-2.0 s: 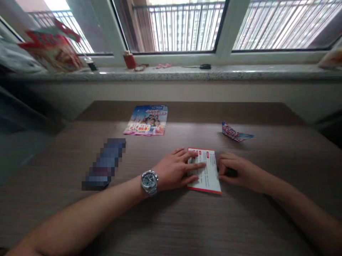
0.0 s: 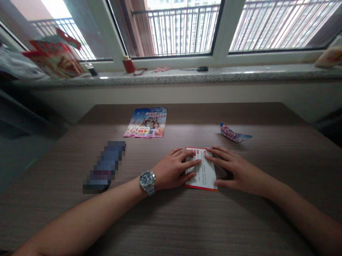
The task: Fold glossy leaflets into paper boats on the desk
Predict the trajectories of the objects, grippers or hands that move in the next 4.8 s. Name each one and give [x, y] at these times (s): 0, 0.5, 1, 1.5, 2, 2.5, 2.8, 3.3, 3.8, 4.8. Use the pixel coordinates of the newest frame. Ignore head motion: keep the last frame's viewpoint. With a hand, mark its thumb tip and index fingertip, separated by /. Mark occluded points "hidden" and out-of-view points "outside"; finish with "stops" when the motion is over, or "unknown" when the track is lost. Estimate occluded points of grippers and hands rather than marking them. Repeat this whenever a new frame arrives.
left hand: [195, 175]/[201, 162] [197, 183]/[204, 172] stops
right hand: [216, 183]/[205, 156] [213, 177]/[203, 153] [214, 161]/[214, 161] [215, 181]/[218, 181] [216, 181]/[217, 181] [214, 163]/[213, 163] [212, 157]/[214, 159] [211, 145]/[212, 147] [212, 145]/[212, 145] [213, 171]/[203, 163]

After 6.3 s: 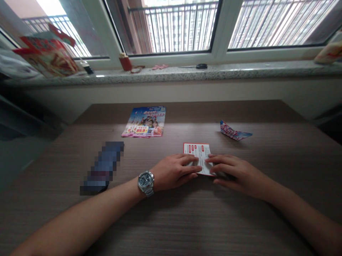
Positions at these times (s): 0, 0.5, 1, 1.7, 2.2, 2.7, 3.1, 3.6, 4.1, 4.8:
left hand: [196, 176]/[203, 170] [194, 172]/[198, 168] [193, 168]/[196, 167] [192, 163]/[201, 151] [195, 172]/[201, 160] [195, 171]/[202, 161] [195, 173]/[201, 163] [194, 170]/[200, 162] stops
right hand: [217, 180]/[212, 175] [219, 169]/[214, 169] [218, 168]/[213, 167] [216, 163]/[214, 168] [216, 162]/[218, 168] [214, 165]/[206, 155] [215, 166]/[206, 159] [213, 163]/[206, 158] [212, 163]/[207, 157] [211, 154]/[210, 153]

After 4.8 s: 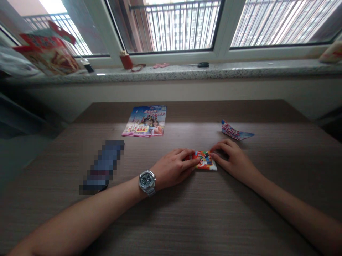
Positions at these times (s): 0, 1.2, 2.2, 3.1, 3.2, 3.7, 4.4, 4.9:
left hand: [195, 168]/[202, 161] [192, 161]/[193, 149] [192, 161]/[193, 154] [191, 161]/[194, 157] [191, 162]/[197, 157] [192, 163]/[197, 158] [190, 163]/[196, 157] [191, 167]/[200, 162]
right hand: [211, 154]/[211, 153] [208, 157]/[209, 156] [209, 157]/[209, 156] [209, 157]/[209, 156] [208, 158]/[209, 156] [210, 160]/[203, 156] [206, 168]/[199, 158] [207, 167]/[199, 159]

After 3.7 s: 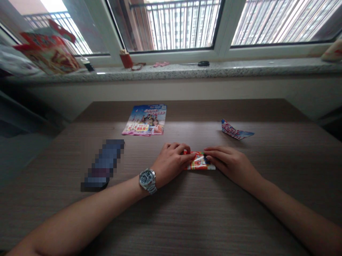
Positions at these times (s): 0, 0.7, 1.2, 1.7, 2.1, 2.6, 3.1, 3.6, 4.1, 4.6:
left hand: [191, 162]/[196, 157] [190, 162]/[196, 156] [191, 166]/[200, 161] [194, 175]/[204, 165] [194, 175]/[203, 167] [192, 181]/[204, 168] [188, 179]/[199, 171] [192, 182]/[200, 169] [196, 183]/[204, 166] [197, 183]/[204, 168]
right hand: [210, 159]/[203, 155] [206, 167]/[199, 157] [207, 166]/[199, 158] [206, 167]/[198, 158] [207, 168]/[200, 158] [211, 170]/[200, 158] [211, 170]/[200, 158] [212, 167]/[202, 158] [209, 170]/[201, 164] [209, 165]/[203, 162]

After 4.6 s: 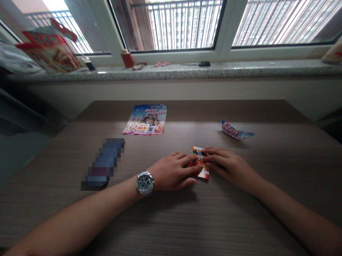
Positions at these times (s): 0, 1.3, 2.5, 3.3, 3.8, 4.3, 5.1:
right hand: [209, 165]/[203, 162] [211, 176]/[213, 178] [209, 148]/[210, 150] [212, 169]/[216, 171] [214, 171]/[216, 174] [211, 156]/[212, 159] [210, 149]/[211, 151]

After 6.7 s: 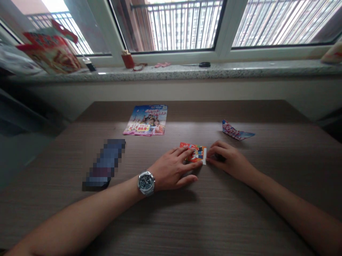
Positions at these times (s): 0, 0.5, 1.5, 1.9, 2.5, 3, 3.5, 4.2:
red and white folded leaflet: [193, 154] [193, 154] [193, 153] [193, 153] [192, 152] [194, 147] [192, 151] [193, 151]
left hand: [197, 179]/[203, 162] [197, 179]/[203, 163] [196, 180]/[201, 163] [195, 180]/[202, 163] [200, 186]/[206, 169] [196, 172]/[199, 157] [193, 167]/[194, 157] [192, 161]/[194, 156]
right hand: [208, 159]/[208, 158] [207, 150]/[208, 151] [209, 145]/[208, 147] [207, 152]/[198, 146] [205, 154]/[196, 149] [206, 159]/[196, 154] [204, 164]/[194, 159] [207, 160]/[207, 159]

